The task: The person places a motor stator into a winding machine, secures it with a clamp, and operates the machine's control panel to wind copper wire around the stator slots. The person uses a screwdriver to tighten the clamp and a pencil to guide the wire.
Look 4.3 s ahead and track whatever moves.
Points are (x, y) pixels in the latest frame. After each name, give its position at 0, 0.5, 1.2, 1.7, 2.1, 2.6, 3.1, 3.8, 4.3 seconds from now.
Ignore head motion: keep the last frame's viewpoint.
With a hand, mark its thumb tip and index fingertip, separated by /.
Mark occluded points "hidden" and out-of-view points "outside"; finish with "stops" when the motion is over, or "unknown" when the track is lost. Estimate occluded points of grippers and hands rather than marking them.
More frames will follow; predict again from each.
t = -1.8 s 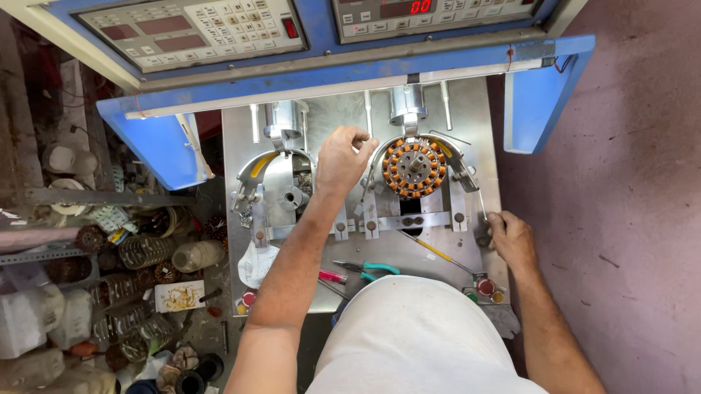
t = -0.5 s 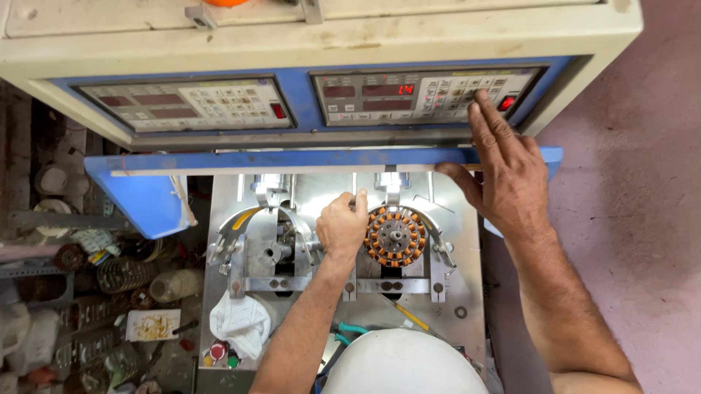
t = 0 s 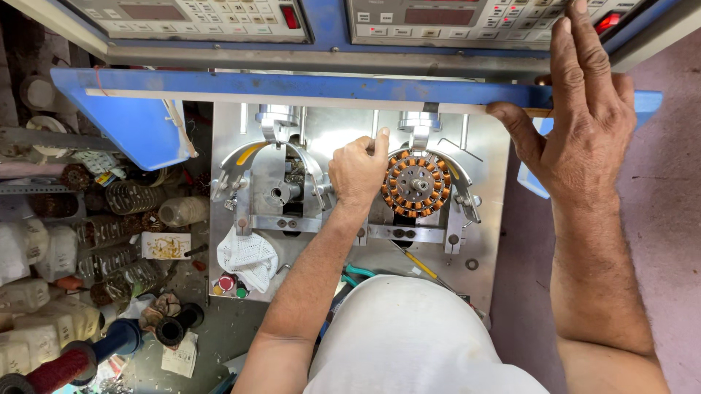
left hand: (385, 132)/(379, 152) (383, 131)/(378, 154) (382, 133)/(379, 159) (382, 132)/(379, 159) (383, 133)/(379, 159) (383, 131)/(380, 158) (386, 121)/(381, 153) stops
right hand: (487, 110)/(565, 23) (493, 109)/(568, 31) (492, 111)/(570, 28) (491, 113)/(568, 31) (492, 114)/(571, 29) (490, 113)/(575, 28) (455, 111)/(532, 5) (453, 111)/(521, 4) (490, 108)/(568, 27)

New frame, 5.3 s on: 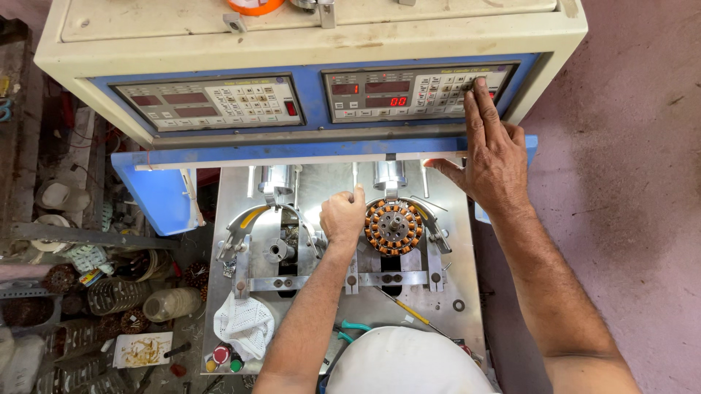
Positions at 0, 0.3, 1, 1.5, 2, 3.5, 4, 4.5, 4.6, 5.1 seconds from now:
right hand: (428, 174)/(471, 95) (431, 168)/(467, 108) (424, 170)/(457, 108) (413, 171)/(443, 103) (416, 172)/(441, 105) (418, 174)/(436, 118) (419, 175)/(436, 119) (421, 173)/(443, 120) (421, 171)/(444, 119) (416, 172)/(444, 113)

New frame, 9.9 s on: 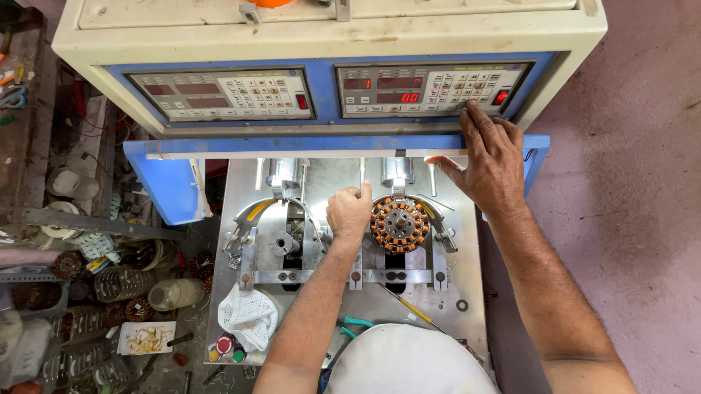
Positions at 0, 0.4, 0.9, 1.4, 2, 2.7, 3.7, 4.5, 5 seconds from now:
right hand: (430, 166)/(466, 114) (429, 165)/(464, 113) (429, 165)/(464, 111) (430, 164)/(465, 111) (429, 166)/(464, 111) (430, 164)/(464, 112) (430, 166)/(465, 111) (430, 167)/(471, 106) (431, 170)/(466, 98)

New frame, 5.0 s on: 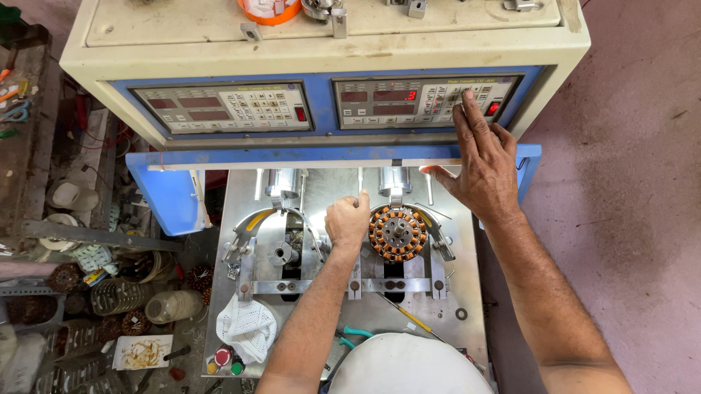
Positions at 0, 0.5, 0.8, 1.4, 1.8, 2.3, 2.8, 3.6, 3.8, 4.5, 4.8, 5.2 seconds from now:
right hand: (426, 178)/(458, 108) (426, 179)/(453, 109) (428, 180)/(453, 112) (420, 180)/(445, 129) (422, 175)/(448, 129) (423, 174)/(460, 123) stops

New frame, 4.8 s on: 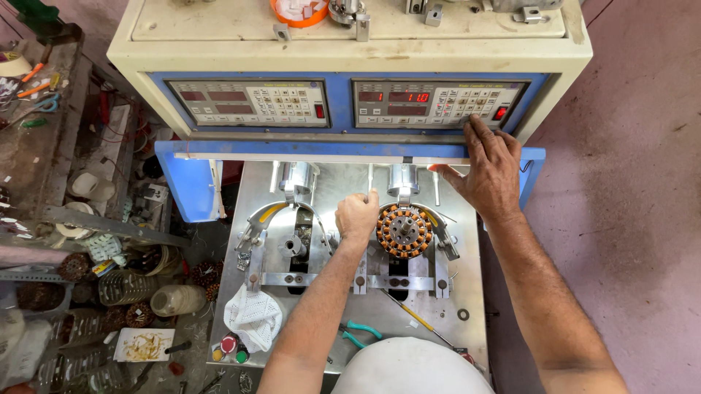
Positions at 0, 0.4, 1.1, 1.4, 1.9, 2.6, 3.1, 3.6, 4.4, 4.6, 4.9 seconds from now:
left hand: (372, 189)/(371, 211) (371, 188)/(370, 211) (372, 187)/(369, 209) (373, 187)/(369, 209) (372, 187)/(369, 210) (356, 209)/(355, 203) (353, 218)/(347, 206) (363, 218)/(357, 208) (384, 243)/(387, 247) stops
right hand: (432, 170)/(468, 122) (431, 168)/(466, 122) (431, 169)/(467, 119) (432, 168)/(471, 116) (429, 170)/(480, 104) (407, 214)/(405, 210) (370, 204)/(365, 198) (375, 201)/(381, 198) (442, 332)/(440, 325) (458, 368)/(451, 350) (455, 373)/(461, 354)

